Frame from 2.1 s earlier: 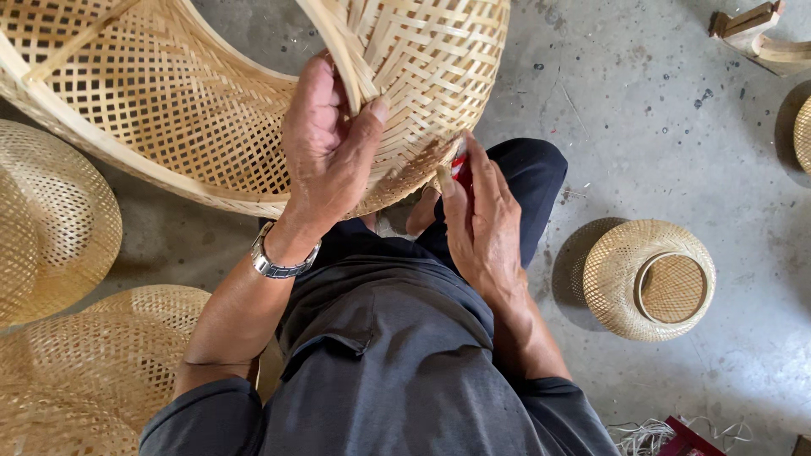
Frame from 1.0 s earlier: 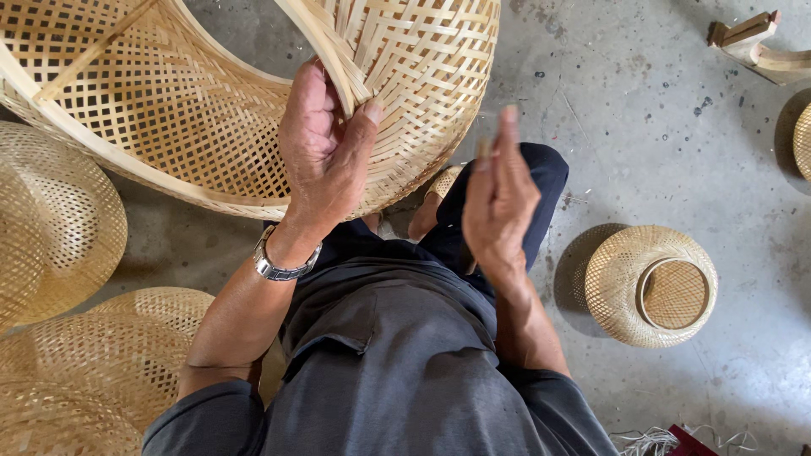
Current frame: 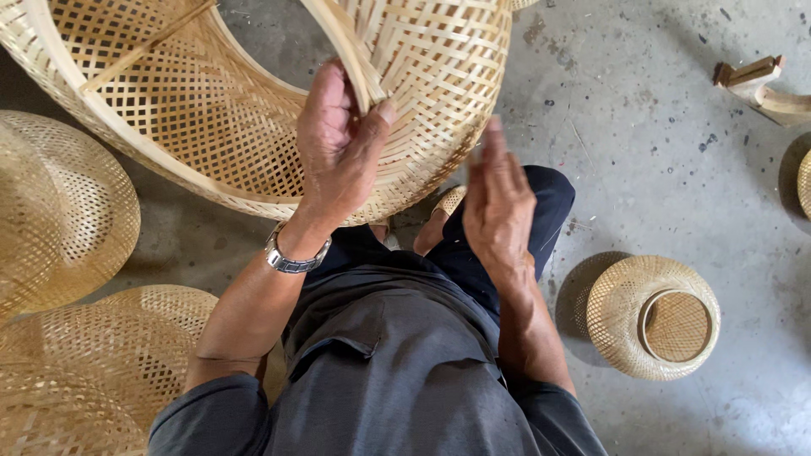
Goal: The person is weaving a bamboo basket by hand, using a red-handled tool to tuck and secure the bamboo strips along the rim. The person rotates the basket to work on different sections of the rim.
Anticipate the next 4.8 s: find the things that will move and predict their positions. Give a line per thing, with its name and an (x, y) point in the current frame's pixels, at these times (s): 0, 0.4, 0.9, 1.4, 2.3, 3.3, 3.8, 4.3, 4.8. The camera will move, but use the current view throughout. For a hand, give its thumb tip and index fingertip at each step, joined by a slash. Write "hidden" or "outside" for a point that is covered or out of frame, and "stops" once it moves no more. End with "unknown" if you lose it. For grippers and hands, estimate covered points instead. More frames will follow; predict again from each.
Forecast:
large ring-shaped woven bamboo basket: (260, 124) (278, 127) (351, 170) stops
red-handled knife tool: (489, 180) (492, 177) (512, 213) (512, 226) (504, 208) (500, 207) (492, 206) (510, 226) (515, 220)
left hand: (388, 102)/(377, 71) (412, 111)/(409, 77) (464, 174)/(479, 150) (469, 184)/(480, 140) (464, 181)/(482, 130) (464, 187)/(476, 131) (464, 182)/(470, 135) (465, 187)/(474, 141) (460, 195)/(476, 142)
right hand: (477, 160)/(494, 119) (481, 184)/(496, 142) (505, 229)/(528, 185) (501, 241)/(526, 212) (492, 230)/(519, 197) (489, 226)/(509, 196) (486, 222)/(505, 199) (487, 234)/(513, 205) (482, 218)/(498, 183)

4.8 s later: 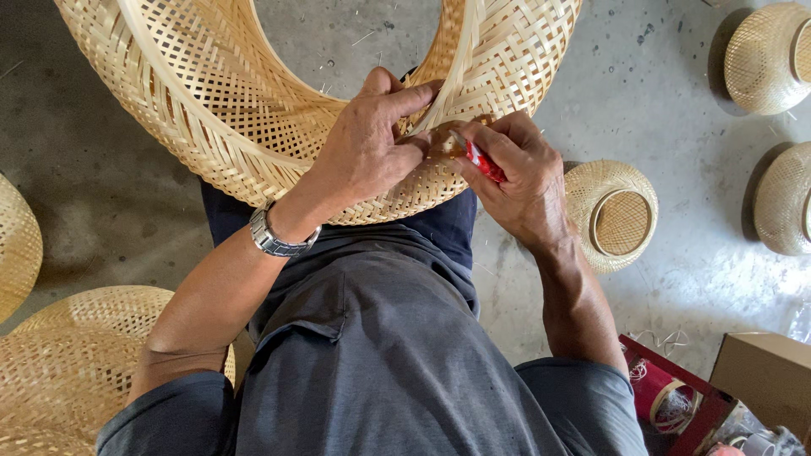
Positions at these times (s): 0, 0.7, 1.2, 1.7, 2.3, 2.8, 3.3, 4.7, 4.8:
red-handled knife tool: (487, 165) (502, 176) (480, 174) (482, 161) (478, 160) (501, 193) (462, 181) (515, 177) (502, 181)
left hand: (425, 145)/(438, 82) (427, 143)/(442, 90) (420, 145)/(438, 89) (412, 146)/(430, 88) (417, 143)/(427, 86) (423, 141)/(429, 92) (424, 144)/(434, 96) (438, 131)/(437, 110) (440, 132)/(433, 120)
right hand: (452, 166)/(466, 126) (457, 162)/(482, 129) (450, 170)/(468, 133) (446, 168)/(464, 129) (445, 165)/(464, 135) (460, 168)/(484, 143) (454, 174)/(458, 132) (508, 177)/(524, 149) (496, 181)/(511, 158)

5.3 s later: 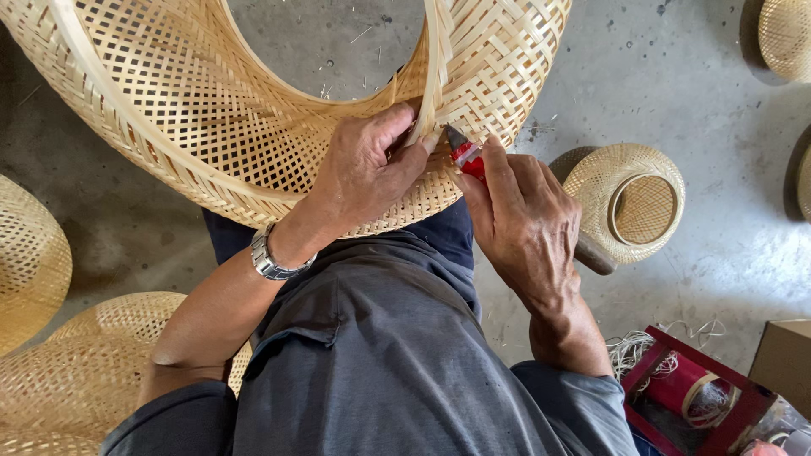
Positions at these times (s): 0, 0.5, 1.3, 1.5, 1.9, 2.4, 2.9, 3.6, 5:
red-handled knife tool: (473, 162) (465, 155) (464, 139) (454, 142) (463, 158) (489, 165) (489, 168) (465, 159) (477, 162)
left hand: (431, 138)/(421, 142) (432, 137)/(428, 138) (430, 130)/(437, 114) (426, 133)/(437, 108) (431, 136)/(422, 135) (429, 135)/(433, 123) (431, 137)/(434, 122) (434, 139)/(429, 138) (416, 146)/(402, 156)
right hand: (457, 176)/(491, 136) (454, 173)/(486, 132) (469, 146)/(471, 132) (444, 162)/(468, 131) (455, 177)/(476, 142) (455, 175)/(477, 136) (477, 173)/(476, 134) (453, 177)/(475, 143) (452, 159)/(455, 121)

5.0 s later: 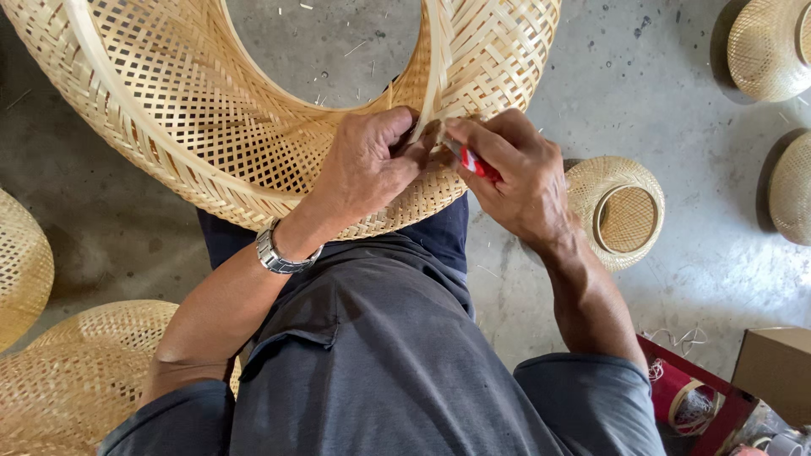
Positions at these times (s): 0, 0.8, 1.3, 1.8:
red-handled knife tool: (479, 165) (477, 154) (479, 138) (476, 143)
left hand: (419, 148)/(405, 158) (428, 152)/(408, 155) (418, 145)/(419, 140) (412, 141)/(424, 110)
right hand: (455, 162)/(459, 124) (455, 157)/(456, 116) (455, 149)/(456, 117) (452, 144)/(460, 107)

